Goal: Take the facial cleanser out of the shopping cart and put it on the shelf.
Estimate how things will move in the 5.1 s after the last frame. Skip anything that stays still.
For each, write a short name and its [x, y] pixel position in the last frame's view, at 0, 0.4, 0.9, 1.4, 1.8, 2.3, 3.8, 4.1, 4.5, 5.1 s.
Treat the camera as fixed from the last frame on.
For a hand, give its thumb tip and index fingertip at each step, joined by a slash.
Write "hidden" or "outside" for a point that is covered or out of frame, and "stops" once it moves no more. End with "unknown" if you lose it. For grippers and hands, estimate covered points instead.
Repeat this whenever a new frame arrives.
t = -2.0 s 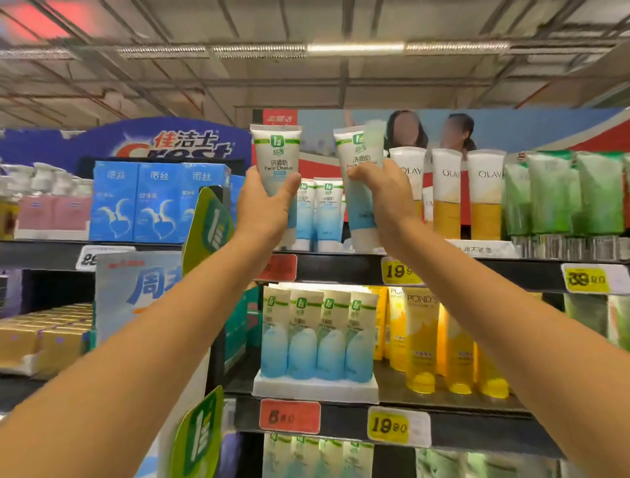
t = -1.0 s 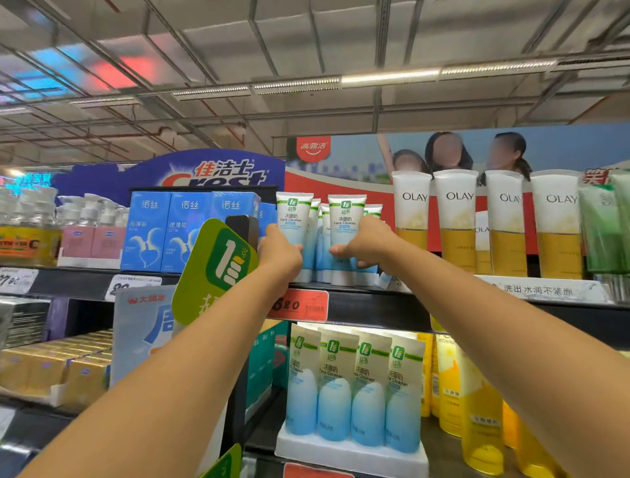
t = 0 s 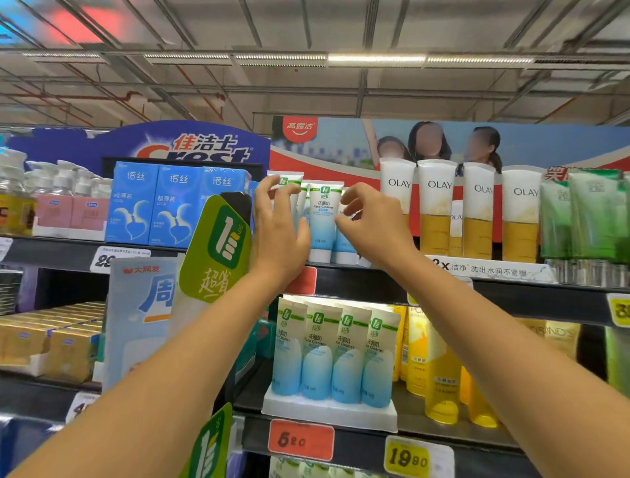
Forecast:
left hand: [300, 220]/[295, 189] [380, 405]/[390, 397] outside unknown
right hand: [339, 213]/[343, 200] outside unknown

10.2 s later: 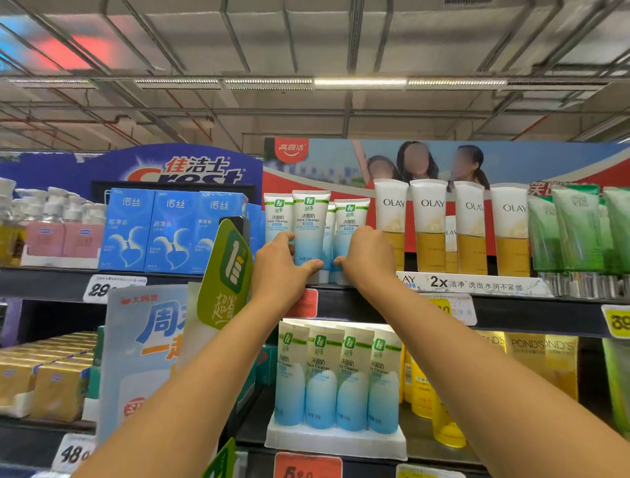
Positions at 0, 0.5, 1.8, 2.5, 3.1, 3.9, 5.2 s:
white and blue facial cleanser tube: [310, 235] [316, 236] [320, 237] [327, 243] hidden hidden hidden
left hand: [321, 257]/[294, 231] [327, 260]/[298, 233] [324, 250]/[304, 243] outside unknown
right hand: [338, 258]/[356, 244] [354, 259]/[362, 248] [405, 276]/[398, 267] outside unknown

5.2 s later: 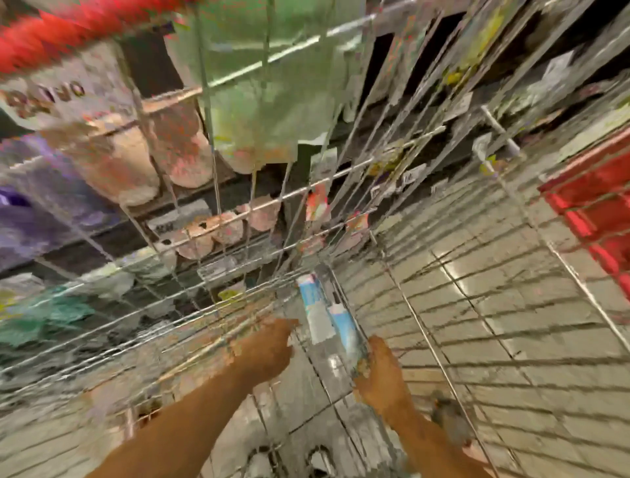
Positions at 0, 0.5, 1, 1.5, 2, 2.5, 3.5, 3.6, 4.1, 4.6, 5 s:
white and blue facial cleanser tube: [315, 307] [314, 307] [304, 327] [267, 353] [213, 412] hidden hidden hidden hidden hidden hidden
white and blue facial cleanser tube: [345, 331] [344, 333] [339, 344] [351, 356] [327, 375] outside hidden hidden hidden hidden hidden
left hand: [291, 341]/[300, 316] [297, 319]/[320, 291] [283, 326]/[303, 300] [275, 354]/[273, 358] [216, 428]/[229, 402] unknown
right hand: [350, 372]/[363, 340] [336, 362]/[353, 340] [326, 371]/[347, 361] [350, 371]/[361, 366] [339, 367]/[327, 377] unknown

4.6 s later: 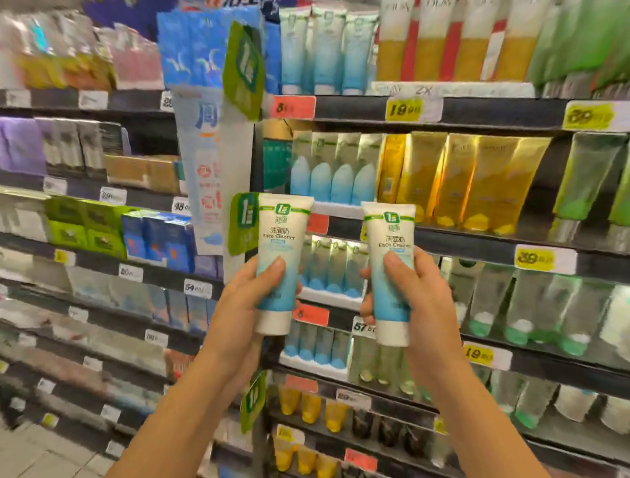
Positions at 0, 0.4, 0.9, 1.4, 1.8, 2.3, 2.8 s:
white and blue facial cleanser tube: [281, 264] [281, 133] [303, 32] [292, 45] stops
white and blue facial cleanser tube: [391, 273] [356, 152] [369, 45] [352, 46] stops
left hand: [290, 266]/[297, 257] [282, 134]/[298, 133] [309, 15]/[306, 15] [298, 32]/[290, 25] [305, 49]/[289, 29] [298, 54]/[274, 29] [298, 54]/[272, 22]
right hand: [386, 258]/[378, 250] [347, 135]/[351, 143] [358, 22]/[365, 23] [341, 32]/[358, 30] [336, 49]/[362, 32] [343, 61]/[369, 43] [346, 62]/[368, 52]

